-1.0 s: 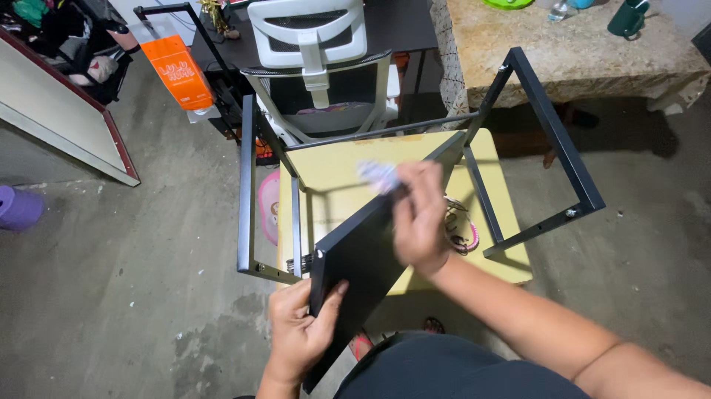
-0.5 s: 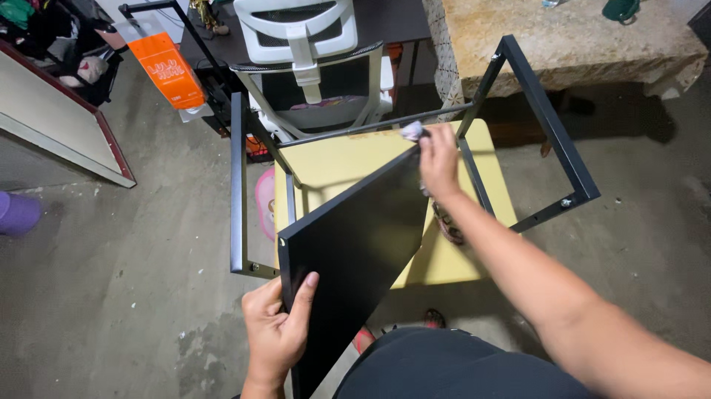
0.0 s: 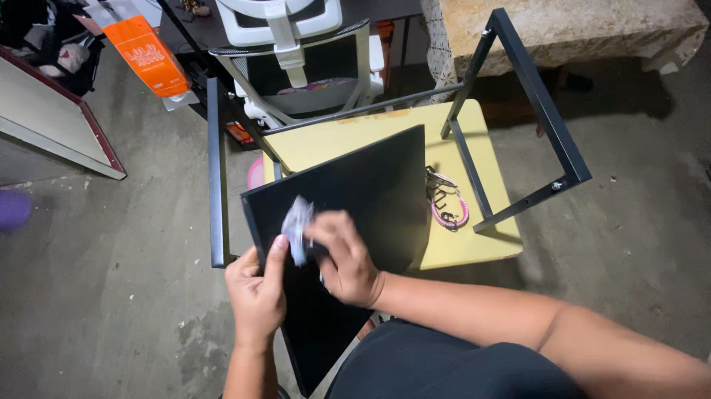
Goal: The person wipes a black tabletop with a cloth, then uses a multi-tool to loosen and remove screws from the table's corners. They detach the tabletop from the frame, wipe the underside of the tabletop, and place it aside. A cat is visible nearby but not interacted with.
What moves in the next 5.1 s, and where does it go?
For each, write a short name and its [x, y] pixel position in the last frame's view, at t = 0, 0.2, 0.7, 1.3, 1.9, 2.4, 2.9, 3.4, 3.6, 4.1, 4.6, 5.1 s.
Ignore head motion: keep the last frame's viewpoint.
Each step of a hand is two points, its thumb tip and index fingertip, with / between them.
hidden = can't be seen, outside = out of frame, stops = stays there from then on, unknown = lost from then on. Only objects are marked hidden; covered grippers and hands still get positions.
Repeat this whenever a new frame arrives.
black tabletop panel: [344, 238] [332, 241] [331, 257] [357, 310] [392, 321] [399, 335] [397, 330] [380, 331] [385, 333] [391, 329] [374, 326] [372, 321]
patterned white-grey cloth: [301, 232] [360, 195] [443, 198] [439, 219] outside [340, 300] [359, 280] [412, 273] [424, 246] [413, 225] [411, 303] outside
left hand: [282, 243]/[291, 253] [265, 246]/[274, 265] [246, 240]/[248, 267] [285, 337]/[301, 320] [327, 380]/[356, 369] [330, 375]/[356, 356] [326, 372]/[354, 352] [313, 384]/[340, 365] [316, 387]/[344, 368] [317, 389]/[343, 370] [304, 394]/[332, 373] [300, 393]/[329, 366]
right hand: [334, 245]/[319, 225] [372, 202]/[367, 193] [440, 196]/[447, 186] [440, 222]/[445, 212] outside/[387, 390] [365, 303]/[354, 294] [375, 290]/[362, 282] [428, 282]/[422, 277] [426, 255]/[425, 247] [413, 234]/[410, 226] [431, 307]/[423, 305] outside

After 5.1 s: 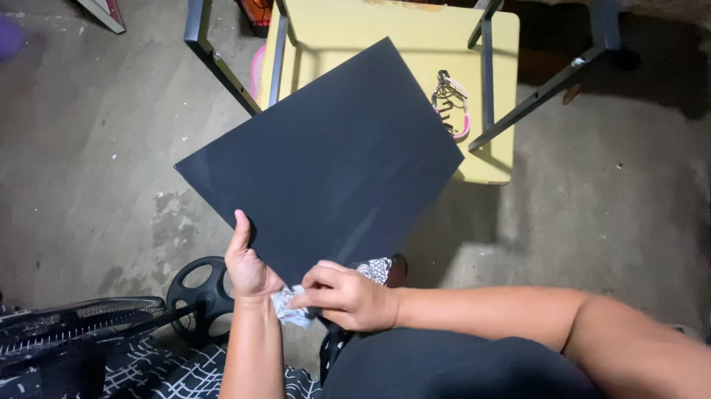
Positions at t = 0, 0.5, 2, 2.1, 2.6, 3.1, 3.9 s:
black tabletop panel: [327, 175] [327, 179] [327, 205] [328, 205] [325, 188] [318, 212] [282, 233]
patterned white-grey cloth: [298, 303] [418, 163] [384, 134] [330, 181] [359, 110] [382, 79] [352, 71]
left hand: [238, 214]/[273, 202] [232, 219]/[269, 205] [234, 237]/[264, 226] [241, 230]/[271, 220] [243, 218]/[273, 209] [246, 225]/[273, 220] [226, 280]/[231, 259]
right hand: [335, 301]/[309, 293] [428, 178]/[420, 168] [390, 144]/[382, 135] [354, 182]/[346, 175] [371, 124]/[360, 112] [381, 87]/[375, 73] [358, 80]/[353, 67]

